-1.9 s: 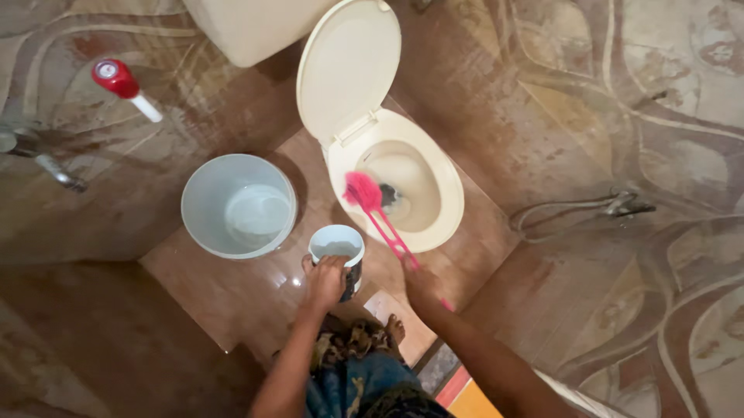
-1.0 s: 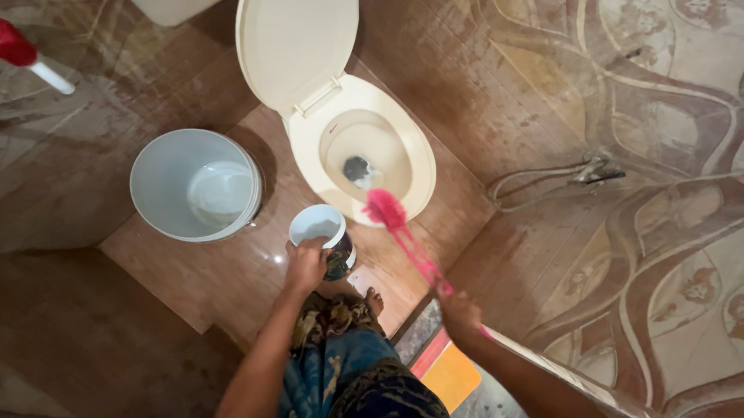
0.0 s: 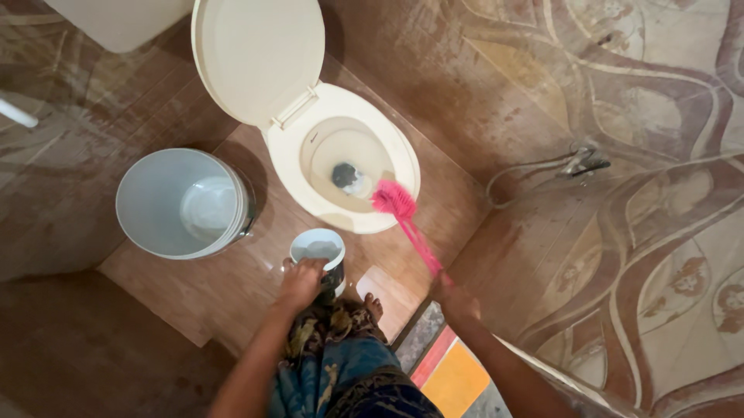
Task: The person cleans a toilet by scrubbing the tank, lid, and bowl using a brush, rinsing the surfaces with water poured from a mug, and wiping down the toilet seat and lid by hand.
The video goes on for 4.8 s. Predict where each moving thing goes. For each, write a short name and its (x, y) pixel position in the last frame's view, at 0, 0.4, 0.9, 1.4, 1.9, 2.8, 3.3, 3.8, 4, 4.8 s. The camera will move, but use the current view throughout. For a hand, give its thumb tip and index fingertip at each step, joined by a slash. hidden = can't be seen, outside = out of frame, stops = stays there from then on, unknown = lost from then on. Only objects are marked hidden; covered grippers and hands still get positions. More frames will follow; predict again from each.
pink toilet brush: (415, 237) (417, 233) (423, 221) (418, 209) (370, 186) (309, 197) (272, 188) (264, 167) (270, 173) (292, 181)
small white mug with dark label: (319, 257) (347, 277) (350, 214) (385, 234) (304, 157) (199, 223) (201, 225) (212, 228) (224, 230) (240, 246)
large white plastic bucket: (184, 203) (184, 203) (184, 203) (184, 203) (184, 203) (184, 203) (184, 203) (184, 203) (198, 199) (226, 228)
left hand: (320, 272)/(325, 260) (365, 247)/(368, 240) (349, 249)/(356, 237) (387, 203)/(382, 199) (252, 139)/(266, 143) (210, 229)/(203, 231) (221, 235)/(217, 232) (235, 235)/(232, 233) (244, 237)/(242, 235) (253, 256)/(258, 244)
right hand: (445, 293)/(441, 276) (448, 297)/(443, 271) (444, 286)/(449, 261) (440, 267)/(442, 253) (398, 239)/(396, 220) (337, 254)/(335, 240) (282, 229)/(281, 219) (248, 200)/(266, 195) (268, 206)/(277, 195) (301, 227)/(307, 214)

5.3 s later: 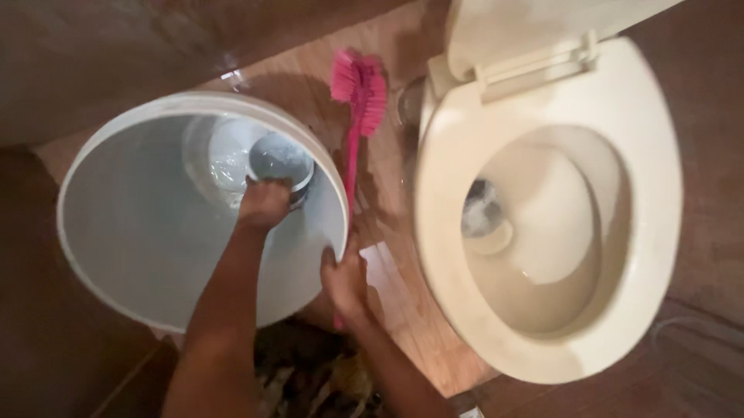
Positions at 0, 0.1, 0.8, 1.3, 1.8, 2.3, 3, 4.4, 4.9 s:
pink toilet brush: (352, 168) (337, 144) (391, 296) (517, 413) outside (484, 407) outside (462, 364) (462, 359)
small white mug with dark label: (281, 168) (254, 155) outside outside outside outside (430, 338) (431, 299) (435, 296)
large white plastic bucket: (203, 211) (178, 178) (150, 124) stops
left hand: (291, 198)/(284, 189) (271, 193)/(264, 188) outside outside outside outside (435, 378)/(433, 374) (437, 341)/(429, 331) (433, 340)/(431, 331)
right hand: (326, 246)/(345, 223) (308, 220)/(334, 193) outside/(445, 407) outside outside outside outside outside outside

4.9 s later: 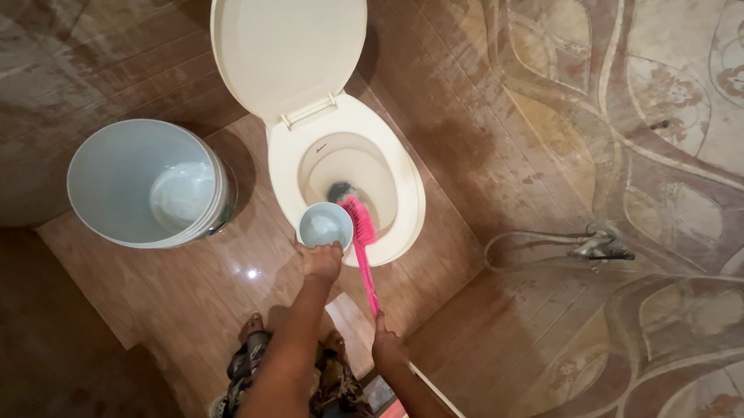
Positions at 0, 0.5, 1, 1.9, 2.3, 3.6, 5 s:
pink toilet brush: (365, 269) (376, 264) (360, 249) (344, 200) (342, 202) (339, 216) (333, 204)
small white mug with dark label: (325, 229) (312, 218) (281, 197) (289, 193) (290, 193) (288, 191) (266, 163)
left hand: (333, 253)/(334, 252) (321, 246)/(325, 242) (303, 224)/(291, 221) (289, 215)/(292, 219) (291, 214)/(294, 219) (289, 214)/(292, 219) (287, 194)/(276, 189)
right hand: (381, 338)/(383, 312) (377, 316)/(379, 313) (355, 304)/(360, 296) (351, 237)/(352, 235) (349, 238)/(349, 236) (352, 259)/(348, 249) (334, 243)/(332, 236)

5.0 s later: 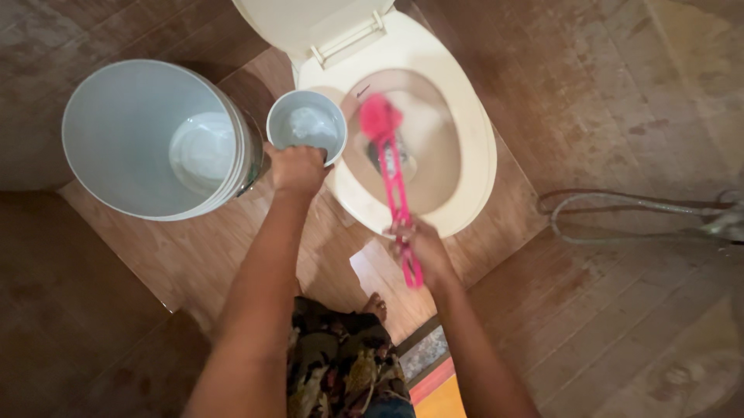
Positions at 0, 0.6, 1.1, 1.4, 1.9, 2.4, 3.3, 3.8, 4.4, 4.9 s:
pink toilet brush: (393, 180) (395, 168) (393, 172) (389, 202) (407, 192) (379, 194) (378, 186) (407, 172) (411, 171) (390, 175)
left hand: (335, 167)/(320, 159) (312, 158)/(312, 160) (312, 160)/(313, 164) (313, 158)/(314, 165) (317, 160)/(318, 166) stops
right hand: (396, 229)/(392, 219) (395, 212)/(391, 205) (400, 214)/(397, 201) (413, 264)/(406, 237) (443, 235)/(432, 211) (389, 232)/(386, 221) (382, 237)/(384, 212) (397, 222)/(403, 203) (395, 228)/(408, 201) (387, 259)/(401, 225)

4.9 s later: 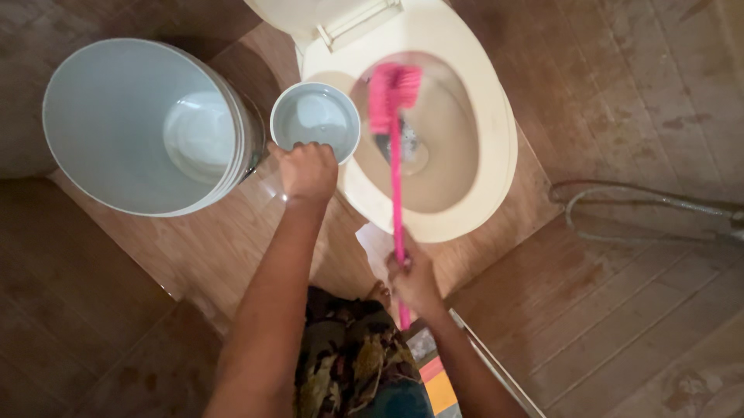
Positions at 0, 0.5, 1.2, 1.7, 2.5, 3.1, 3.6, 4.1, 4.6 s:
pink toilet brush: (396, 176) (385, 188) (394, 193) (403, 179) (462, 220) (498, 193) (406, 205) (431, 219) (393, 221)
right hand: (392, 265)/(407, 229) (386, 277)/(397, 235) (402, 245)/(397, 223) (418, 241)/(415, 213) (497, 276)/(490, 253) (553, 223)/(542, 205) (423, 253)/(418, 226) (455, 309)/(459, 276) (423, 323)/(419, 285)

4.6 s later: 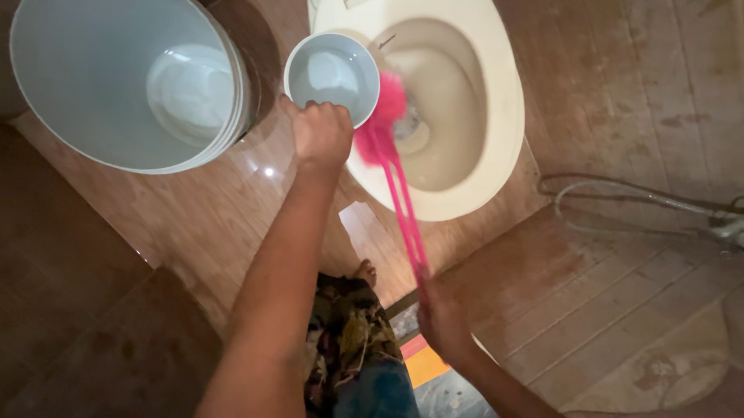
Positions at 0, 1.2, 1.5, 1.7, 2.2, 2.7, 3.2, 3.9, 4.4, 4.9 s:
pink toilet brush: (400, 197) (410, 144) (430, 144) (426, 143) (462, 121) (440, 105) (463, 105) (466, 153) (460, 167) (461, 161)
right hand: (423, 300)/(423, 262) (392, 236)/(411, 197) (401, 232)/(419, 201) (412, 235)/(429, 201) (423, 213)/(445, 182) (419, 202)/(441, 168) (429, 201)/(452, 169) (400, 231)/(432, 207) (406, 253)/(432, 228) (414, 250)/(437, 226)

